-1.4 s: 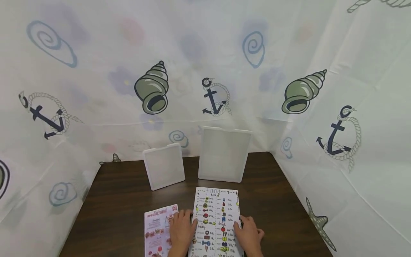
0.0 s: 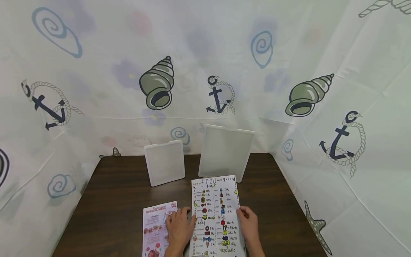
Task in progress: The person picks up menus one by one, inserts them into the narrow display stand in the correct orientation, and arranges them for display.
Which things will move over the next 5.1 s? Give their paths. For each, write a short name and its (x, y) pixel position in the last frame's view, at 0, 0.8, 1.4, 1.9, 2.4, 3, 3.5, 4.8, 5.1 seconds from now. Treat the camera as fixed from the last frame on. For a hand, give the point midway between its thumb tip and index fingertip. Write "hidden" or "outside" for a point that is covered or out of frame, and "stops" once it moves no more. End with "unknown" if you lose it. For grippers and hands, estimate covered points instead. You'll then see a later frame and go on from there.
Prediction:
white hand-drawn food menu: (216, 216) (218, 204) (217, 191) (219, 183) (218, 176) (223, 169) (227, 160) (234, 140) (235, 134)
left hand: (188, 212) (191, 206) (189, 195) (190, 186) (188, 178) (191, 177) (191, 179) (193, 164) (195, 157)
right hand: (231, 208) (234, 197) (235, 188) (235, 181) (230, 185) (235, 177) (238, 169) (246, 149) (246, 144)

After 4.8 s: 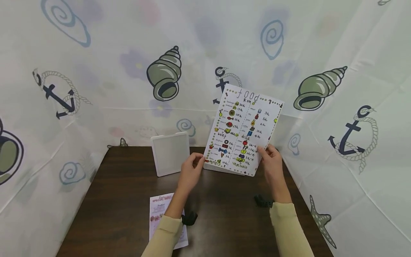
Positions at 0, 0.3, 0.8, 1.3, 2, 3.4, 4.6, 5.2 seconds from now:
white hand-drawn food menu: (240, 133) (242, 127) (245, 118) (246, 110) (249, 97) (252, 83) stops
left hand: (200, 157) (201, 150) (201, 142) (202, 132) (205, 120) (212, 111) stops
right hand: (253, 143) (253, 138) (254, 132) (254, 124) (257, 109) (261, 95) stops

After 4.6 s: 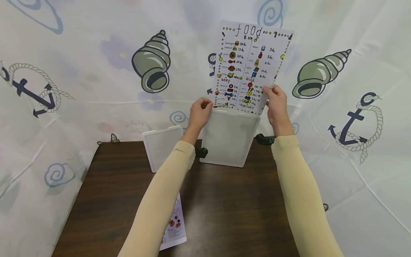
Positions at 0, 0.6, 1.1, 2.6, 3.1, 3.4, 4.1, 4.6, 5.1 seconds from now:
white hand-drawn food menu: (248, 71) (246, 73) (246, 72) (241, 73) (241, 75) (241, 76) (242, 79) (239, 83) (240, 84)

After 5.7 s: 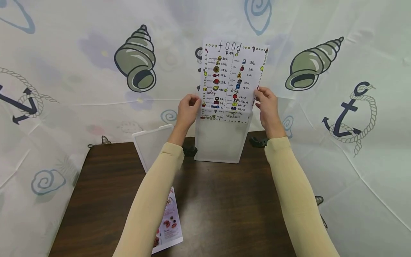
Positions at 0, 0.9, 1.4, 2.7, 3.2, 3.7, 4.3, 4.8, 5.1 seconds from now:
white hand-drawn food menu: (229, 84) (230, 91) (230, 92) (228, 97) (228, 99) (226, 103) (225, 109) (225, 112) (224, 117)
left hand: (195, 100) (197, 99) (196, 99) (197, 100) (196, 102) (197, 95) (196, 85) (195, 90) (195, 95)
right hand: (249, 89) (250, 85) (251, 84) (254, 80) (258, 75) (254, 78) (252, 83) (250, 88) (248, 93)

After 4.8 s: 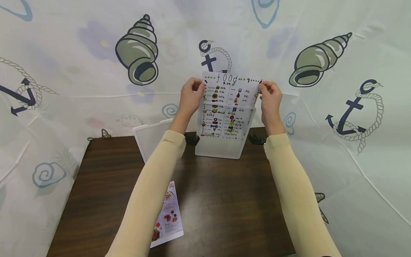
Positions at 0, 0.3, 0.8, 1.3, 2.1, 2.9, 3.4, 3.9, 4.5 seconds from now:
white hand-drawn food menu: (227, 108) (226, 113) (225, 119) (224, 122) (224, 126) (224, 128) (224, 129) stops
left hand: (198, 84) (198, 89) (198, 97) (200, 97) (200, 98) (199, 100) (198, 100) (190, 101) (161, 121)
right hand: (254, 83) (252, 89) (250, 97) (249, 100) (248, 104) (248, 105) (248, 104) (250, 103) (239, 110)

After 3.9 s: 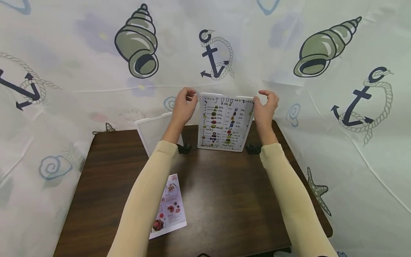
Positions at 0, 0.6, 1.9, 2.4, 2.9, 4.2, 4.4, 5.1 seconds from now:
left hand: (191, 95) (162, 115) (130, 192) (136, 192) stops
right hand: (252, 95) (241, 103) (182, 181) (177, 184) (173, 186) (169, 188) (169, 189) (171, 179)

